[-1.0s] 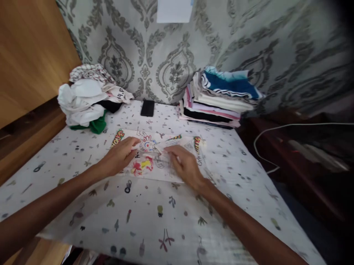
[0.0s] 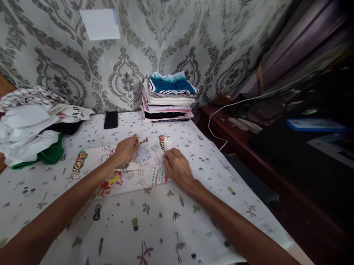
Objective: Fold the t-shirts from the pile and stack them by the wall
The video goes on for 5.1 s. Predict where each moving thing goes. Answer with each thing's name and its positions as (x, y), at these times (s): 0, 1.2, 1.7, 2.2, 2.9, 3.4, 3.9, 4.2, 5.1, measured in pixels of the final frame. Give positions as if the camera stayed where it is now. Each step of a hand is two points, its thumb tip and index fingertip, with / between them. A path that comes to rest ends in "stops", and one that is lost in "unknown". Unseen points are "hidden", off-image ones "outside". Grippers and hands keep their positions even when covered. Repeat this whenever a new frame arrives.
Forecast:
left hand: (138, 142)/(138, 143) (146, 141)/(146, 139) (153, 158)/(154, 148) (133, 183)/(139, 171) (126, 166)/(124, 166) (127, 155)/(125, 155) (139, 144)/(138, 141) (140, 145)/(140, 142) (144, 144)/(143, 141)
right hand: (165, 158)/(163, 159) (174, 166)/(172, 162) (185, 173)/(181, 170) (147, 165)/(138, 160) (152, 141)/(149, 138) (156, 144)/(155, 145) (161, 141)/(156, 138) (164, 149)/(160, 146) (179, 172)/(181, 175)

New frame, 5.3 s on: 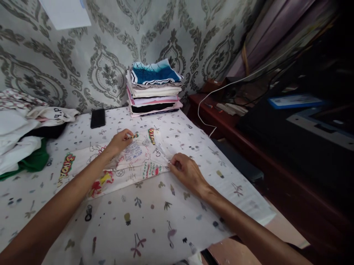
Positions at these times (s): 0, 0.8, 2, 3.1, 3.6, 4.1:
left hand: (132, 140)/(133, 137) (121, 163)/(123, 163) (107, 166)/(108, 168) (120, 143)/(123, 141) (135, 140)/(138, 137) (132, 136)/(135, 138)
right hand: (171, 164)/(173, 167) (173, 165)/(173, 168) (131, 182)/(128, 185) (151, 138)/(150, 138) (149, 137)/(148, 140) (148, 135)/(142, 135)

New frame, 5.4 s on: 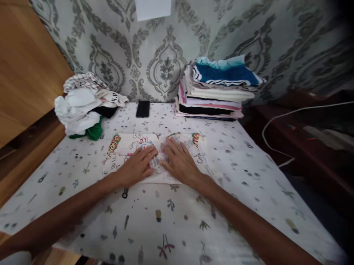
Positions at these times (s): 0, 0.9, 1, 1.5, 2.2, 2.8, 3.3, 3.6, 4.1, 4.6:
left hand: (156, 168)/(158, 152) (109, 155)/(106, 155) (109, 155)/(108, 155) (117, 136)/(115, 136) (117, 142)/(118, 140) (109, 144)/(109, 147) (103, 162)/(102, 161) (104, 152)/(107, 153) (106, 155)/(110, 153) (105, 155)/(107, 160)
right hand: (160, 160)/(162, 145) (138, 165)/(137, 152) (139, 165)/(138, 152) (126, 168)/(123, 157) (122, 154)/(122, 155) (116, 157)/(115, 162) (118, 143)/(115, 144) (119, 137)/(120, 138) (112, 152)/(113, 152) (116, 152)/(115, 153)

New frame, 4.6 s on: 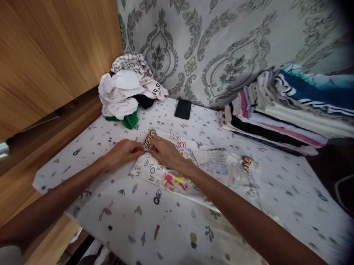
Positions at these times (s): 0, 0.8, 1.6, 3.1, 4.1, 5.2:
white t-shirt with colorful doodles: (195, 171) (195, 171) (198, 168) (203, 173) (228, 183) (246, 195)
left hand: (145, 151)/(142, 156) (138, 154)/(141, 149) (156, 170)/(161, 149) (176, 145)/(169, 136) (223, 196)/(217, 176) (238, 175)/(231, 160)
right hand: (152, 149)/(150, 150) (153, 149)/(150, 152) (158, 139)/(153, 130) (202, 139)/(189, 133) (225, 151)/(203, 140) unknown

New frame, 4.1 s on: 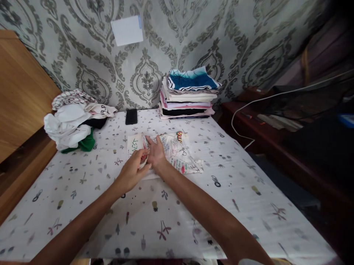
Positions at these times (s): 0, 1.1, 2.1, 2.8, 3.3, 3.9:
white t-shirt with colorful doodles: (162, 155) (167, 156) (169, 158) (169, 153) stops
left hand: (152, 164)/(151, 154) (154, 147)/(156, 140) (170, 148)/(172, 141) (189, 180)/(194, 166) (189, 171)/(186, 172) (191, 183)/(194, 167)

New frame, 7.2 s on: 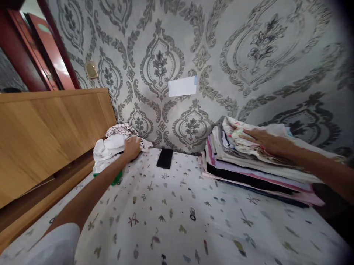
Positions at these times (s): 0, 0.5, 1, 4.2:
plain white t-shirt: (112, 146) (99, 131) (105, 146) outside
left hand: (142, 149)/(142, 141) (96, 111)/(96, 115) (107, 121)/(102, 117) (135, 175)/(133, 172)

